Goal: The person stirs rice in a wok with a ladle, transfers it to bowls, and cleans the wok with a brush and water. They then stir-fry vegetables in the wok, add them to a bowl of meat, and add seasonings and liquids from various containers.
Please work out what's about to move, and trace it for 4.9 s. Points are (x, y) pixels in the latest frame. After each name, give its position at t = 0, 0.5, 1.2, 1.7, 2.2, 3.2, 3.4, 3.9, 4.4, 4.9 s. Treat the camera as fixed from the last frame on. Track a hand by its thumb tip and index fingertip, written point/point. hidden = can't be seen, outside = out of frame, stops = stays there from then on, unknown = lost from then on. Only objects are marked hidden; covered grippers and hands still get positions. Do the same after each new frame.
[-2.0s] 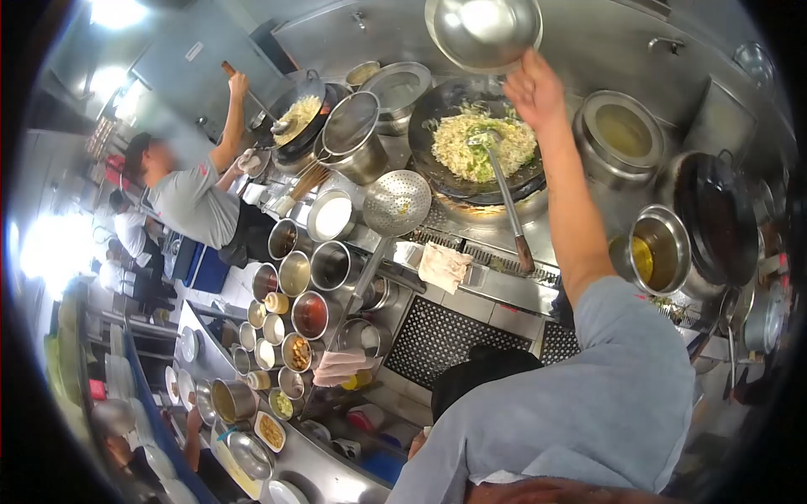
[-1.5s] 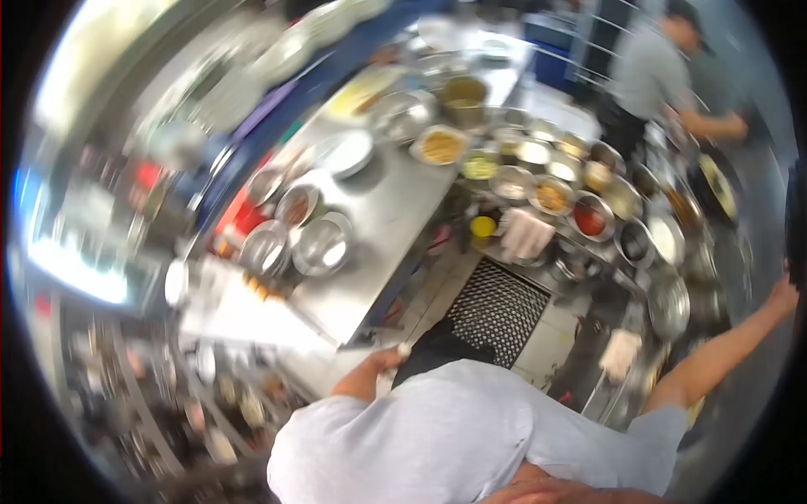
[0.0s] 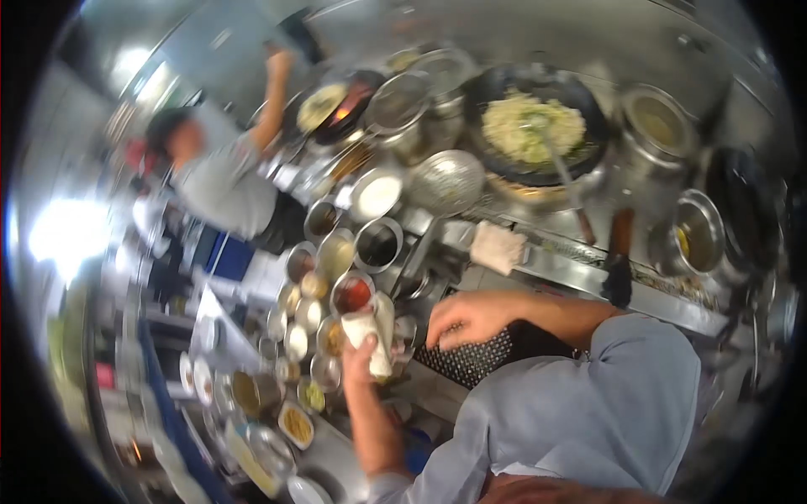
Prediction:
white folded cloth: (371, 333) (443, 142) (506, 175) (502, 178) (505, 183) (507, 168) (506, 167) (508, 202) (510, 177) (503, 166)
long steel ladle with wooden handle: (564, 176) (554, 149) (554, 179) (562, 189) (576, 193) (527, 168) (538, 164) (546, 170) (562, 187) (544, 115)
large black wok: (532, 126) (532, 126) (532, 126) (527, 123) (531, 125) (526, 113) (526, 110) (529, 120) (530, 116) (520, 103)
fried rice: (532, 127) (532, 127) (527, 139) (517, 137) (526, 127) (520, 112) (522, 112) (527, 112) (524, 126) (515, 107)
left hand: (373, 343)/(367, 312) (432, 137)/(444, 132) (508, 175)/(511, 172) (505, 172)/(509, 170) (508, 175)/(512, 173) (510, 163)/(507, 162) (511, 164)/(511, 160) (510, 203)/(510, 196) (513, 174)/(516, 171) (505, 167)/(509, 169)
right hand: (450, 348)/(438, 344) (562, 206)/(557, 201) (570, 225)/(560, 233) (587, 236)/(577, 248) (600, 240)/(587, 246) (541, 214)/(539, 221) (551, 208)/(552, 215) (558, 216)/(552, 221) (577, 227)/(570, 236) (566, 137)/(549, 116)

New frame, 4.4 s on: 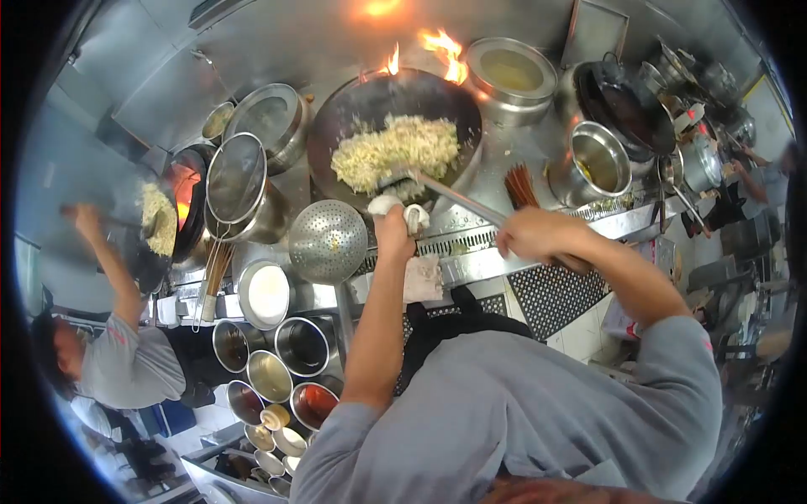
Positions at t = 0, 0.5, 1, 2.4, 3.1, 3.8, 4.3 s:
white folded cloth: (398, 212) (385, 203) (465, 314) (385, 201) stops
long steel ladle with wooden handle: (477, 209) (430, 140) (403, 185) (408, 71) (339, 67) (447, 26) (433, 60)
large black wok: (396, 136) (378, 126) (390, 117) (389, 115) (371, 126) (386, 114) (377, 122)
fried rice: (395, 151) (376, 134) (387, 123) (388, 117) (365, 132) (387, 121) (379, 132)
left hand: (401, 208)/(401, 202) (388, 203)/(391, 202) (472, 313)/(474, 300) (391, 195)/(387, 193) (395, 194)/(381, 198) (394, 195)/(384, 193) (393, 193)/(395, 193)
right hand: (518, 246)/(511, 256) (481, 166)/(440, 140) (407, 252)/(375, 255) (392, 34)/(392, 35) (307, 34)/(308, 37) outside (453, 3)/(453, 2)

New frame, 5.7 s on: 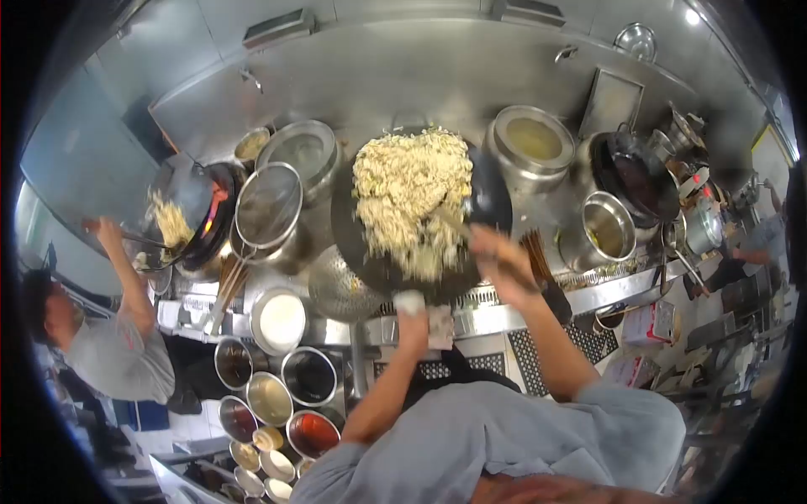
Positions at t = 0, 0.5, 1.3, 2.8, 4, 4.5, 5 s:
white folded cloth: (419, 312) (414, 264) (400, 275) (536, 491) (570, 492) (609, 444) (629, 453)
long steel ladle with wooden handle: (472, 239) (487, 258) (530, 240) (511, 444) outside outside outside
large black wok: (421, 214) (424, 196) (422, 201) outside outside (600, 499) (634, 503)
fried rice: (411, 195) (421, 216) (416, 218) outside outside (595, 495) (646, 495)
left hand: (421, 301)/(416, 290) (419, 267)/(420, 264) (408, 286)/(398, 275) (540, 487)/(519, 489) (567, 493)/(554, 496) (609, 447)/(599, 449) (625, 452)/(623, 455)
right hand: (480, 241)/(477, 232) (508, 300)/(495, 297) (549, 281)/(549, 263) (539, 425)/(531, 429) outside outside outside

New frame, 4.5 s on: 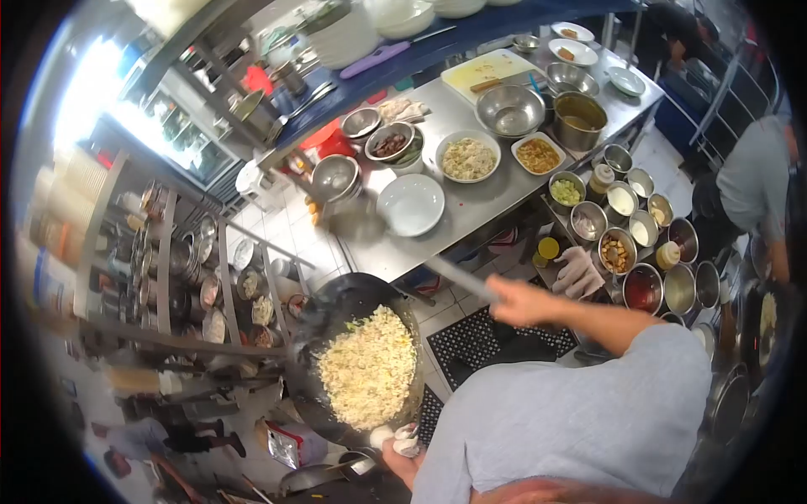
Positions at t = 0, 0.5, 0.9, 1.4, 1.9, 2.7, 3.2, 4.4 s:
white folded cloth: (396, 438) (366, 435) (393, 419) (415, 400) (397, 401) (393, 436) (403, 415) (412, 426)
long steel ladle with wooden handle: (454, 273) (370, 316) (403, 367) (445, 314) (456, 220) (382, 317) (388, 340) (517, 180)
large black wok: (356, 362) (310, 364) (353, 349) (394, 314) (369, 321) (329, 369) (339, 339) (392, 334)
fried rice: (367, 368) (299, 373) (343, 366) (383, 326) (368, 329) (297, 350) (313, 342) (392, 343)
left hand: (396, 438)/(401, 429) (376, 439)/(371, 430) (401, 417)/(395, 407) (421, 398)/(419, 387) (401, 399)/(397, 390) (383, 428)/(379, 419) (409, 413)/(394, 404) (415, 425)/(418, 419)
right hand: (494, 307)/(489, 292) (432, 349)/(428, 339) (433, 374)/(435, 370) (472, 329)/(483, 323) (480, 246)/(483, 242) (438, 351)/(434, 345) (427, 353)/(425, 349) (522, 200)/(522, 197)

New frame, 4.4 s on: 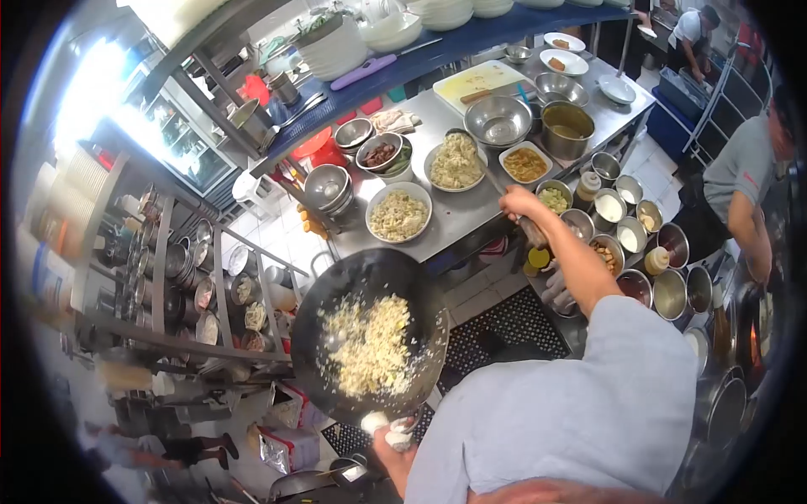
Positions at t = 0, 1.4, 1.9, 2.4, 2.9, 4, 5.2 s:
white folded cloth: (387, 428) (378, 445) (371, 429) (386, 434) (377, 426) (358, 434) (403, 445)
long steel ladle with wooden handle: (497, 186) (343, 332) (364, 394) (389, 324) (443, 230) (341, 346) (390, 365)
large black wok: (369, 336) (314, 395) (323, 382) (341, 362) (343, 352) (321, 405) (367, 420)
fried rice: (369, 345) (288, 373) (334, 388) (333, 295) (397, 206) stops
left hand: (390, 428)/(393, 422) (371, 441)/(369, 433) (378, 427)/(372, 423) (386, 431)/(384, 421) (373, 424)/(374, 414) (357, 437)/(357, 433) (396, 444)/(399, 438)
right hand: (501, 206)/(502, 204) (391, 356)/(386, 349) (387, 396)/(385, 397) (434, 345)/(426, 341) (470, 257)/(469, 247) (382, 360)/(381, 353) (422, 372)/(416, 370)

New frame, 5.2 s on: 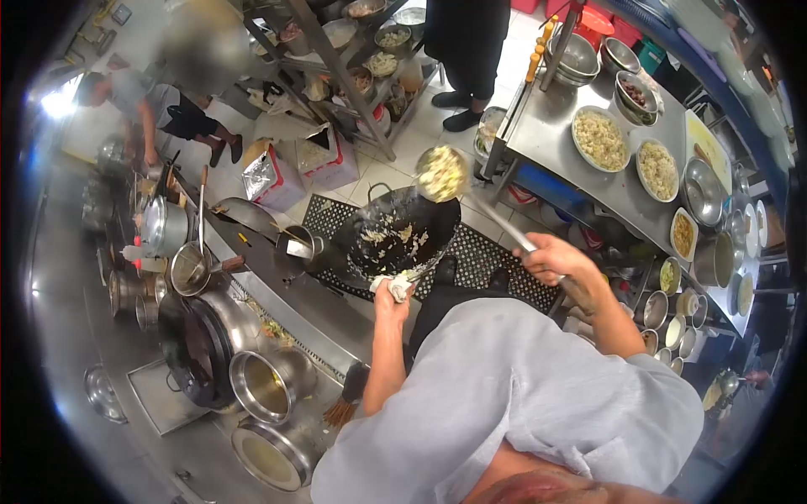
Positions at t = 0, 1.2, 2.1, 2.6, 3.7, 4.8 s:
white folded cloth: (392, 286) (382, 263) (448, 266) (454, 238) (472, 184) (520, 253)
long steel ladle with wooden handle: (507, 228) (637, 188) (462, 139) (331, 133) (243, 226) (262, 243)
large black wok: (395, 236) (403, 246) (362, 225) (369, 302) (359, 357) (359, 357)
left hand: (388, 279)/(396, 277) (385, 259)/(386, 260) (447, 261)/(445, 254) (445, 236)/(443, 237) (471, 170)/(468, 187) (515, 252)/(506, 255)
right hand: (526, 264)/(518, 256) (631, 230)/(642, 220) (502, 186)/(500, 185) (407, 117)/(388, 121) (246, 213)/(251, 217) (293, 211)/(281, 219)

